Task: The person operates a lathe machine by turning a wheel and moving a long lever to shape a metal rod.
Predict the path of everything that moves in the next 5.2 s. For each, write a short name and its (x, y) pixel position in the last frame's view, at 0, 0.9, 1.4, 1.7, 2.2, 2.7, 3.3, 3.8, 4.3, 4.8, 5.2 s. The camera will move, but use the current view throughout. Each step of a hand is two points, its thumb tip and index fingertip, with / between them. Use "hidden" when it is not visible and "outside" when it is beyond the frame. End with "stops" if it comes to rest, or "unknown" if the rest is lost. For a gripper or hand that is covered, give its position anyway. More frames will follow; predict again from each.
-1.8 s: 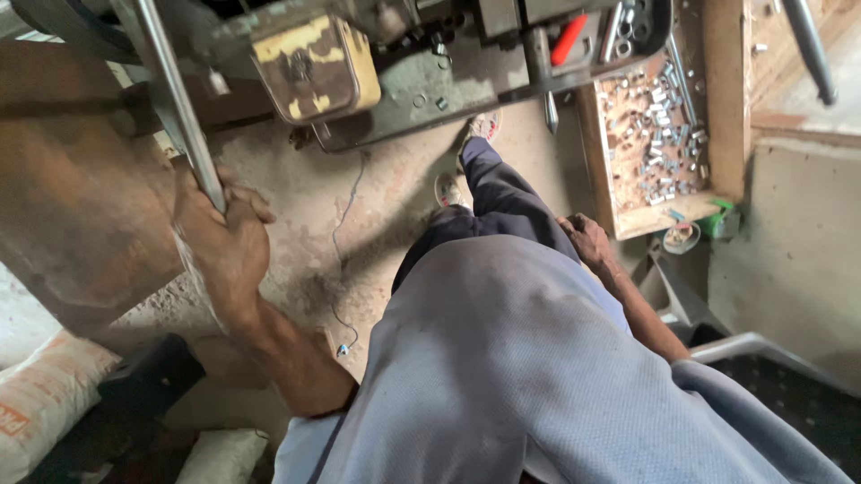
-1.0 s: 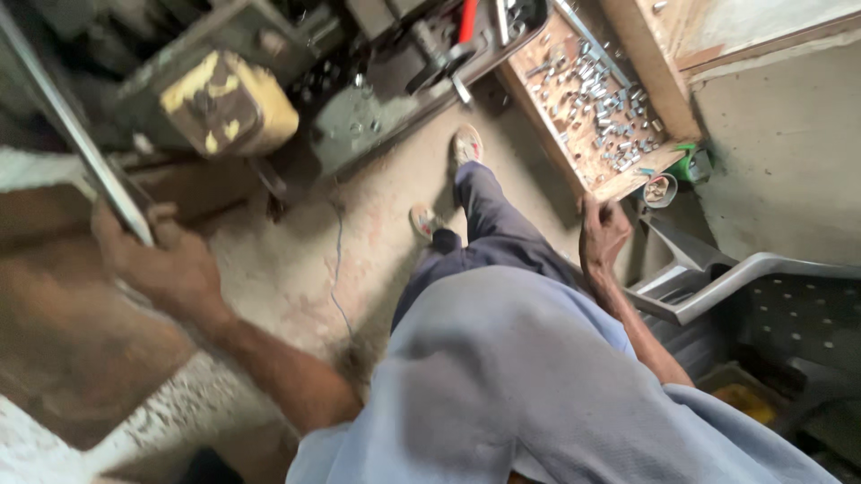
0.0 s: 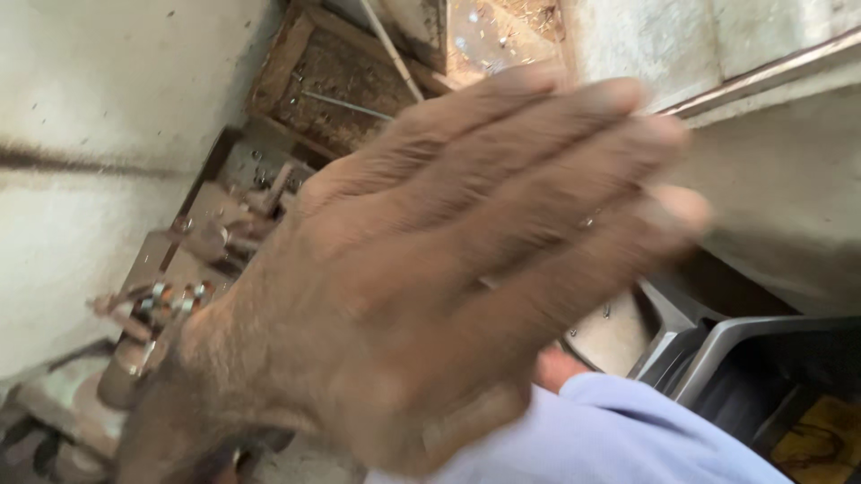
dark steel lever with round hub: (310, 264) (292, 263) (343, 268) (395, 230) (355, 151) (283, 195) (303, 231) (289, 276) stops
left hand: (585, 318)/(671, 206) (586, 312)/(570, 231) outside outside outside outside outside outside outside stops
right hand: (402, 293)/(403, 276) (378, 301)/(377, 269) (402, 298)/(405, 272) (454, 273)/(459, 248) (415, 215)/(439, 189) (357, 251)/(360, 220) (362, 283)/(372, 244) (221, 337)/(181, 303) (183, 306)/(143, 292) (145, 326)/(140, 321) (124, 336)/(120, 328)

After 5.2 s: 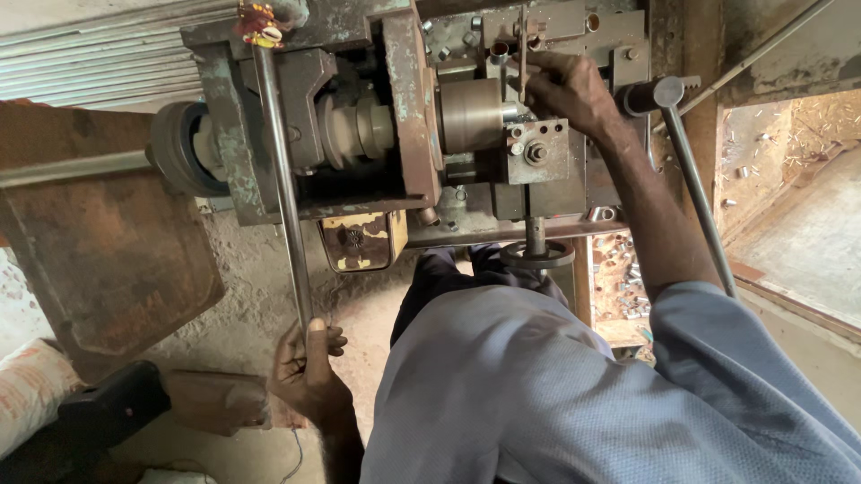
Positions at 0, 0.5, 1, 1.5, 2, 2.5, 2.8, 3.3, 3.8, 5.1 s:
long shiny steel lever with knob end: (284, 186) (282, 184) (284, 190) (267, 181) (270, 183) (225, 196) (221, 198) (215, 206) (215, 198) (206, 202)
dark metal handwheel: (537, 254) (537, 254) (537, 254) (537, 254) (537, 254) (537, 254) (528, 259) (523, 258) stops
left hand: (314, 325)/(313, 315) (314, 324)/(313, 315) (318, 324)/(314, 314) (303, 317)/(302, 311) (277, 324)/(296, 325) (125, 367)/(154, 343) (111, 375)/(129, 346) (130, 361)/(120, 345) (107, 366)/(124, 345) (118, 362)/(104, 350)

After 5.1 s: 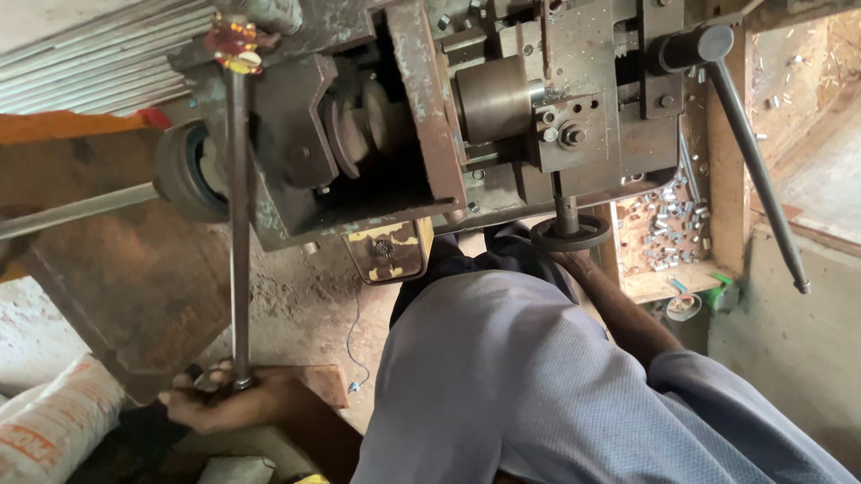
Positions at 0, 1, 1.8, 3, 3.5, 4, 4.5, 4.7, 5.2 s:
long shiny steel lever with knob end: (239, 226) (238, 229) (225, 231) (226, 230) (224, 231) (227, 228) (219, 228) (227, 226) (239, 224)
left hand: (194, 400)/(176, 387) (164, 408)/(190, 392) (146, 401)/(173, 384) (149, 404)/(175, 386) (153, 402)/(176, 388) (155, 401)/(175, 387) (145, 400)/(170, 386) (175, 387)/(173, 383) (238, 363)/(201, 383)
right hand: (527, 229)/(532, 226) (534, 228)/(543, 224) (571, 259)/(565, 261) (631, 230)/(596, 257) (637, 226)/(602, 255) (590, 235)/(573, 256) (560, 261)/(548, 268) (554, 230)/(554, 225) (532, 227)/(533, 226)

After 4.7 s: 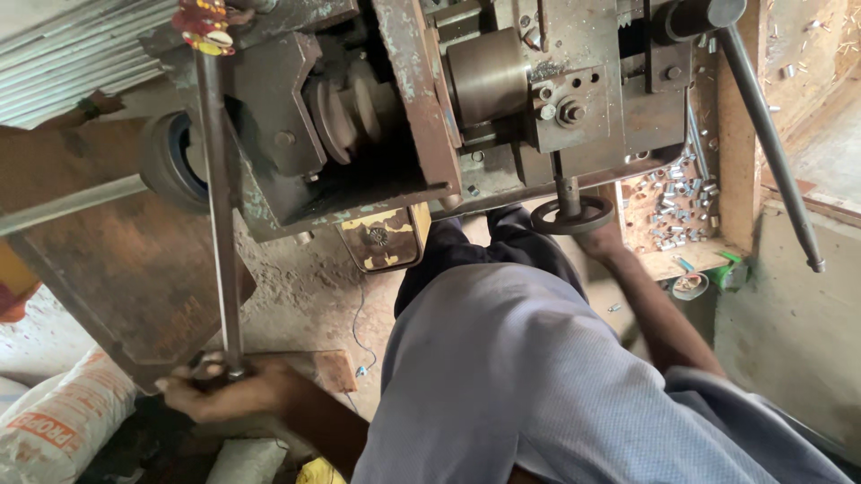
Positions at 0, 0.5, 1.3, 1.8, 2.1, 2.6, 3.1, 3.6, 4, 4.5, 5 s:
long shiny steel lever with knob end: (222, 212) (233, 211) (262, 182) (242, 190) (249, 191) (257, 192) (258, 185) (262, 204) (254, 201) (253, 192) (262, 173)
dark metal handwheel: (572, 215) (571, 207) (579, 179) (569, 162) (576, 167) (576, 167) (573, 181) (563, 187) (548, 183) (572, 187) (572, 187)
left hand: (174, 379)/(172, 374) (237, 354)/(199, 376) (239, 346)/(259, 334) (252, 337)/(274, 325) (253, 331)/(276, 321) (242, 340)/(278, 329) (244, 342)/(280, 334) (257, 342)/(289, 329) (258, 339)/(274, 327) (254, 342)/(281, 330) (240, 335)/(263, 328)
right hand: (562, 214)/(562, 209) (539, 211)/(540, 209) (535, 190)/(546, 190) (527, 193)/(543, 188) (561, 185)/(583, 175) (611, 172)/(674, 103) (557, 203)/(601, 126) (517, 232)/(523, 171) (509, 232)/(508, 170) (495, 312)/(494, 250) (646, 170)/(676, 157)

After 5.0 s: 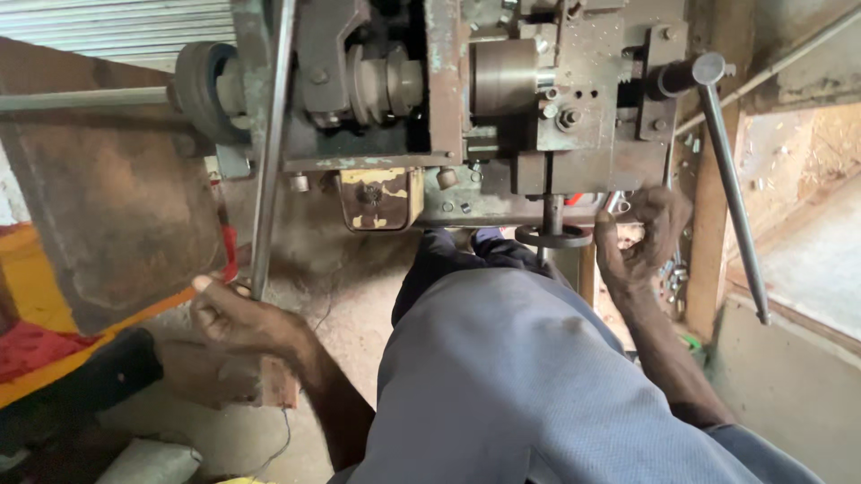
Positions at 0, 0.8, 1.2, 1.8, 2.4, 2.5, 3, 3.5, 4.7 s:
long shiny steel lever with knob end: (273, 141) (256, 146) (242, 156) (238, 163) (238, 157) (240, 154) (242, 155) (244, 155) (255, 151)
dark metal handwheel: (553, 237) (550, 253) (553, 265) (552, 264) (550, 256) (551, 256) (549, 261) stops
left hand: (200, 283)/(223, 287) (145, 297)/(175, 282) (185, 262)/(127, 267) (178, 265)/(124, 280) (182, 256)/(128, 265) (182, 254)/(132, 262) (180, 254)/(137, 258) (186, 253)/(143, 258) (219, 269)/(169, 280)
right hand: (602, 212)/(626, 203) (515, 252)/(512, 242) (505, 258)/(512, 251) (538, 281)/(531, 287) (556, 259)/(541, 270) (585, 249)/(556, 266) (610, 254)/(575, 282) (614, 258)/(588, 289) (550, 269)/(555, 258)

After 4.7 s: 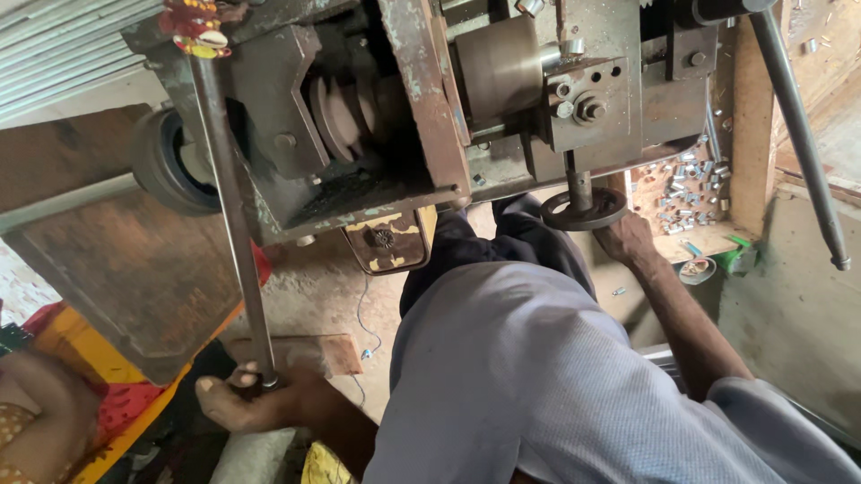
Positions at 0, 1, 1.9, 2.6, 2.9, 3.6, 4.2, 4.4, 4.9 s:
long shiny steel lever with knob end: (235, 218) (222, 230) (219, 229) (235, 221) (221, 221) (219, 222) (217, 226) (224, 224) (224, 221)
left hand: (247, 357)/(206, 387) (212, 360)/(166, 387) (172, 399)/(171, 375) (230, 365)/(192, 388) (210, 357)/(159, 387) (201, 363)/(159, 385) (205, 361)/(159, 388) (219, 353)/(165, 385) (217, 352)/(170, 392)
right hand: (588, 217)/(593, 200) (646, 206)/(608, 217) (553, 226)/(556, 228) (582, 217)/(583, 210) (571, 243)/(564, 246) (655, 206)/(612, 223) (647, 198)/(612, 227) (558, 229)/(563, 218) (557, 236)/(551, 230)

